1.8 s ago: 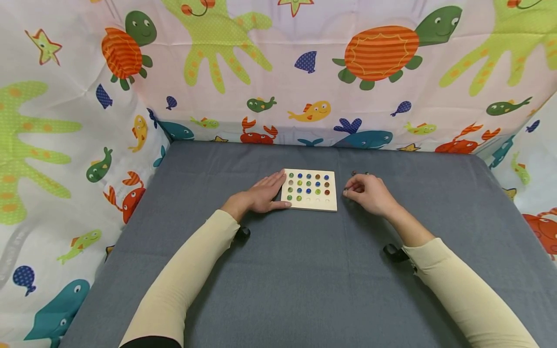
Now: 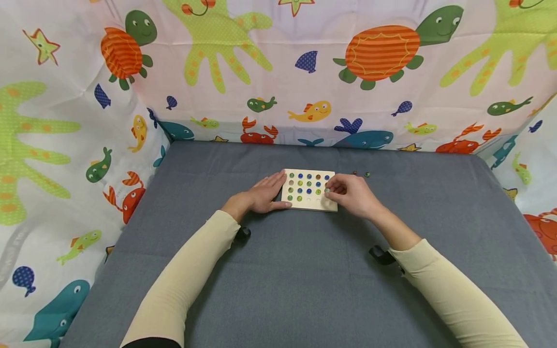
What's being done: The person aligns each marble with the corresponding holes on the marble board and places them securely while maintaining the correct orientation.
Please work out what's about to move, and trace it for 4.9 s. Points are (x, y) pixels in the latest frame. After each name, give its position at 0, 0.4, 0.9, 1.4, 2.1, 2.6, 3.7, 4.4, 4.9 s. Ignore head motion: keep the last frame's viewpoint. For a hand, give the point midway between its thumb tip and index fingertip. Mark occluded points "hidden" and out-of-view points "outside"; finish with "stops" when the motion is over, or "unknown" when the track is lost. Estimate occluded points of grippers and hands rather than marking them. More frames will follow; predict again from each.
dark green glass marble: (327, 191) (321, 192) (313, 194) (310, 196) stops
right hand: (327, 191) (320, 193) (312, 195) (310, 198) (309, 198) (309, 199) (335, 202) (355, 195) (366, 188)

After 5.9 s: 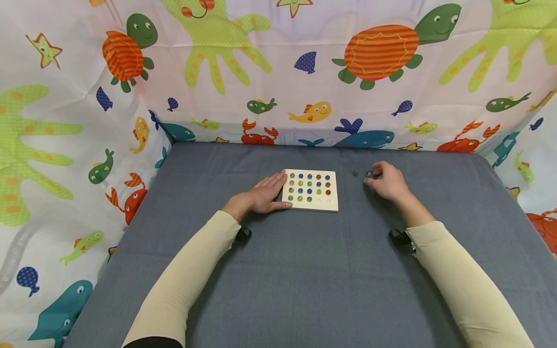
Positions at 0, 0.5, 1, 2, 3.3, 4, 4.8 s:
light green glass marble: (368, 174) (368, 174) (368, 173) (363, 182) (345, 189) (332, 192) (322, 193)
right hand: (369, 173) (369, 174) (369, 174) (363, 182) (345, 190) (333, 192) (323, 195)

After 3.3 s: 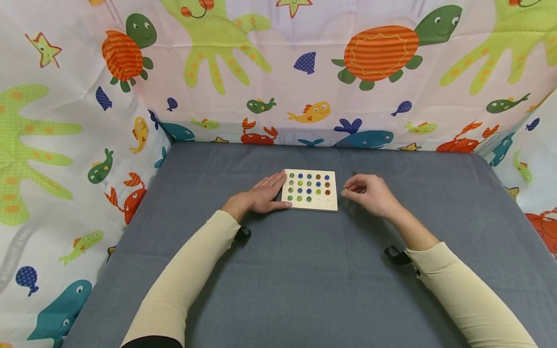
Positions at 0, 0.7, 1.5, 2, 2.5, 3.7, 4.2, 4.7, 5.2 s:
light green glass marble: (345, 189) (331, 192) (322, 193) (320, 195) (319, 197) stops
right hand: (344, 191) (332, 192) (322, 195) (321, 197) (321, 198) (324, 198) (341, 191) (352, 185) (358, 178)

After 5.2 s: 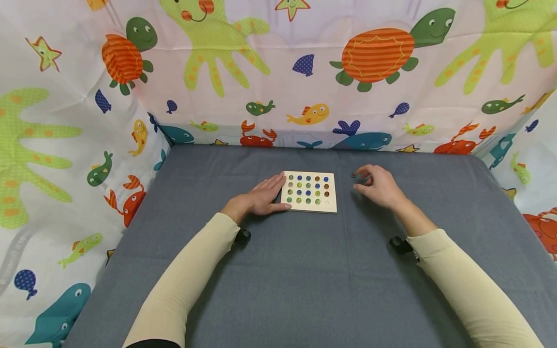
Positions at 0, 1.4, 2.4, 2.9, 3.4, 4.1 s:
red glass marble: (353, 175) (354, 175) (352, 183) (344, 191) (336, 197) (327, 199)
right hand: (357, 180) (355, 175) (352, 185) (345, 192) (337, 198) (329, 200)

